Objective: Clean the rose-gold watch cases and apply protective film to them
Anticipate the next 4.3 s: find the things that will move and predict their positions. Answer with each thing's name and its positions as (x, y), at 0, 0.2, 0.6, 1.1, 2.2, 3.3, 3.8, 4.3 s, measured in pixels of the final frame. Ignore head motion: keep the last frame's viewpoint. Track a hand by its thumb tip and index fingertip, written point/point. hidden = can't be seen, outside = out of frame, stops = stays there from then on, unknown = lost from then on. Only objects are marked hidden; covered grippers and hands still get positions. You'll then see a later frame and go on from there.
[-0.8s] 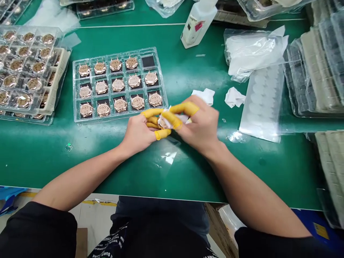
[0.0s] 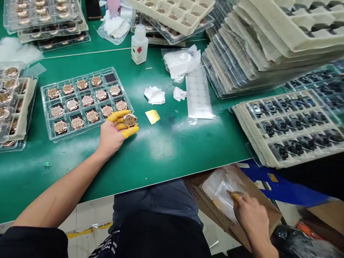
rose-gold watch case: (130, 120) (129, 120) (130, 122) (135, 125) (137, 128) (132, 123) (136, 126) (138, 129)
clear sheet of round protective films: hidden hidden (204, 110) (216, 118) (137, 111) (133, 152) (129, 158) (128, 158)
left hand: (140, 131)/(129, 113) (139, 133)/(129, 113) (138, 132)/(129, 114) (142, 137)/(135, 119) (145, 140)/(139, 122) (139, 135)/(132, 116) (140, 136)/(138, 119) (140, 138)/(141, 122)
right hand: (226, 198)/(223, 196) (232, 183)/(232, 180) (202, 109)/(214, 101) (229, 109)/(225, 104) (142, 110)/(149, 97) (150, 122)/(142, 123) (134, 123)/(137, 120) (132, 129)/(136, 125)

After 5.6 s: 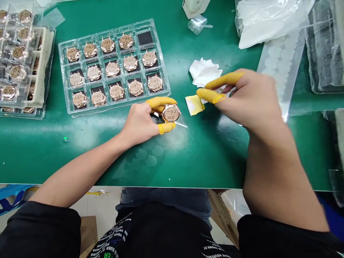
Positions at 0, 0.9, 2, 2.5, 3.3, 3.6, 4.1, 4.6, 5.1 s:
rose-gold watch case: (171, 114) (164, 112) (164, 110) (166, 112) (167, 112) (167, 120) stops
small yellow scraper card: (195, 105) (179, 105) (174, 114) (171, 119) (196, 104) (192, 99) (172, 116) (173, 120) (176, 114)
clear sheet of round protective films: (150, 152) (147, 159) (145, 156) (146, 159) (147, 159) (153, 156) stops
left hand: (172, 127)/(175, 105) (170, 124)/(173, 103) (169, 124)/(171, 103) (167, 125)/(171, 104) (169, 123)/(172, 102) (172, 129)/(170, 111) (170, 125)/(170, 113) stops
right hand: (200, 96)/(204, 88) (196, 106)/(181, 103) (187, 114)/(177, 111) (185, 117)/(174, 121) (196, 104)/(199, 97) (182, 106)/(188, 90) (176, 117)/(177, 120) (174, 119)/(180, 125) (176, 116)/(180, 122)

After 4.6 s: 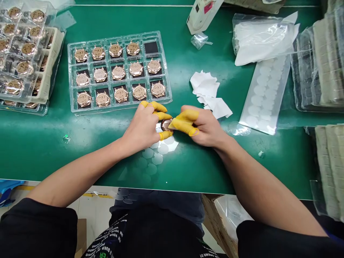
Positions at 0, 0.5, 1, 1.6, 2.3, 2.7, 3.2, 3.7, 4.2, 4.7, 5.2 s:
rose-gold watch case: (167, 125) (167, 125) (167, 125) (167, 125) (185, 108) (154, 36) (152, 42) (150, 47) stops
rose-gold watch case: (133, 48) (133, 48) (133, 48) (133, 48) (133, 48) (133, 48) (131, 51) (151, 76) (183, 116) (183, 118) (177, 126)
small yellow scraper card: (174, 125) (177, 119) (173, 119) (175, 130) (186, 105) stops
clear sheet of round protective films: (153, 156) (153, 156) (153, 156) (153, 156) (153, 156) (153, 156) (151, 152) (171, 152) (181, 171) (182, 167) (189, 166)
left hand: (170, 131)/(170, 118) (170, 131)/(170, 118) (169, 132)/(168, 118) (171, 132)/(167, 118) (169, 134)/(163, 118) (169, 133)/(163, 121) (165, 125)/(165, 118) (157, 114)/(164, 100) (155, 114)/(175, 111) (180, 140)/(181, 107) (172, 135)/(178, 115)
right hand: (174, 124)/(180, 130) (177, 122)/(180, 127) (177, 121)/(180, 126) (180, 127)/(177, 134) (183, 112)/(185, 104) (150, 36)/(155, 34) (133, 52)/(138, 47) unknown

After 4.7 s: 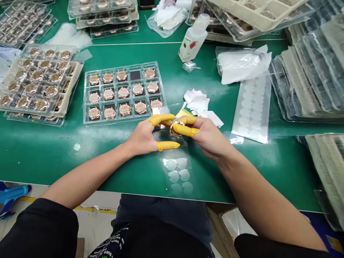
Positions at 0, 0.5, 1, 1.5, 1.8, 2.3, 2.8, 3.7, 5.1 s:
rose-gold watch case: (176, 128) (173, 135) (174, 141) (170, 129) (169, 133) (167, 131) (167, 129) (163, 128) (173, 135)
crumpled white wipe: (196, 100) (196, 100) (196, 100) (207, 99) (173, 124) (175, 128) (178, 130) (174, 128) (181, 120)
clear sheet of round protective films: (177, 169) (185, 169) (178, 168) (169, 167) (169, 168) (172, 168) (174, 168) (180, 170) (177, 167)
left hand: (177, 147)/(176, 119) (171, 143)/(174, 126) (171, 154)/(179, 136) (172, 144)/(175, 124) (173, 144)/(175, 125) (172, 142)/(174, 125) (171, 141)/(172, 124) (172, 140)/(171, 122) (173, 145)/(178, 129)
right hand: (170, 134)/(172, 129) (170, 130)/(172, 128) (187, 106)/(195, 101) (206, 94)/(208, 91) (174, 125)/(173, 125) (172, 127)/(172, 126) (171, 128)/(170, 129) (169, 125)/(169, 127) (173, 130)/(178, 131)

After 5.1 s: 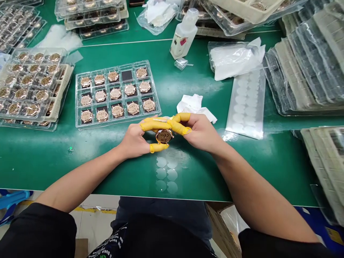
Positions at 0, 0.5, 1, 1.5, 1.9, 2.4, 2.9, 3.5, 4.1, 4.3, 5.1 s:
rose-gold watch case: (164, 135) (166, 142) (168, 143) (160, 129) (159, 128) (159, 127) (159, 127) (160, 128) (161, 131) (160, 128) (158, 127)
crumpled white wipe: (171, 120) (173, 124) (186, 105) stops
small yellow scraper card: (175, 124) (175, 124) (175, 124) (175, 124) (175, 124) (175, 124) (175, 124) (179, 119) (164, 126) (167, 120) (164, 132)
clear sheet of round protective films: (167, 169) (163, 169) (162, 171) (161, 170) (161, 170) (161, 170) (161, 169) (160, 169) (160, 170) (162, 170) (158, 170)
left hand: (165, 146)/(169, 129) (165, 149)/(173, 137) (166, 148)/(172, 136) (164, 141)/(164, 121) stops
right hand: (163, 131)/(170, 131) (170, 130)/(171, 126) (178, 119)/(183, 122) (158, 130)/(164, 129) (164, 129)/(163, 128) (164, 129)/(163, 128) (178, 114)/(178, 112) (184, 121)/(185, 117) (172, 121)/(164, 127) (177, 119)/(165, 119) (175, 128)/(162, 131)

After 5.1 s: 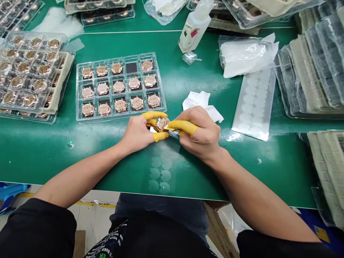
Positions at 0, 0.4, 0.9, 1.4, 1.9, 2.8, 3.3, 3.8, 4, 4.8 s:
rose-gold watch case: (163, 124) (163, 124) (163, 127) (165, 124) (162, 123) (163, 125) (131, 69) stops
rose-gold watch case: (117, 68) (117, 68) (117, 68) (117, 68) (117, 68) (117, 68) (117, 68) (114, 72) (112, 63) (162, 122)
small yellow scraper card: (171, 129) (175, 129) (165, 126) (190, 105) (193, 99) stops
clear sheet of round protective films: (161, 168) (160, 168) (162, 168) (163, 168) (155, 171) (156, 169) (162, 163) (163, 160) (160, 164) (160, 169)
left hand: (168, 136)/(168, 118) (168, 136)/(167, 117) (163, 136)/(169, 121) (169, 136)/(168, 115) (168, 135)/(167, 115) (169, 135)/(168, 116) (164, 134)/(173, 126) (163, 135)/(172, 130) (165, 136)/(173, 129) (167, 134)/(166, 116)
right hand: (181, 125)/(168, 128) (181, 124)/(172, 129) (175, 123)/(167, 129) (178, 111)/(179, 99) (166, 130)/(169, 105) (165, 129)/(167, 110) (131, 67)/(134, 64) (112, 75)/(117, 71) (114, 66)/(118, 58) (169, 111)/(175, 106)

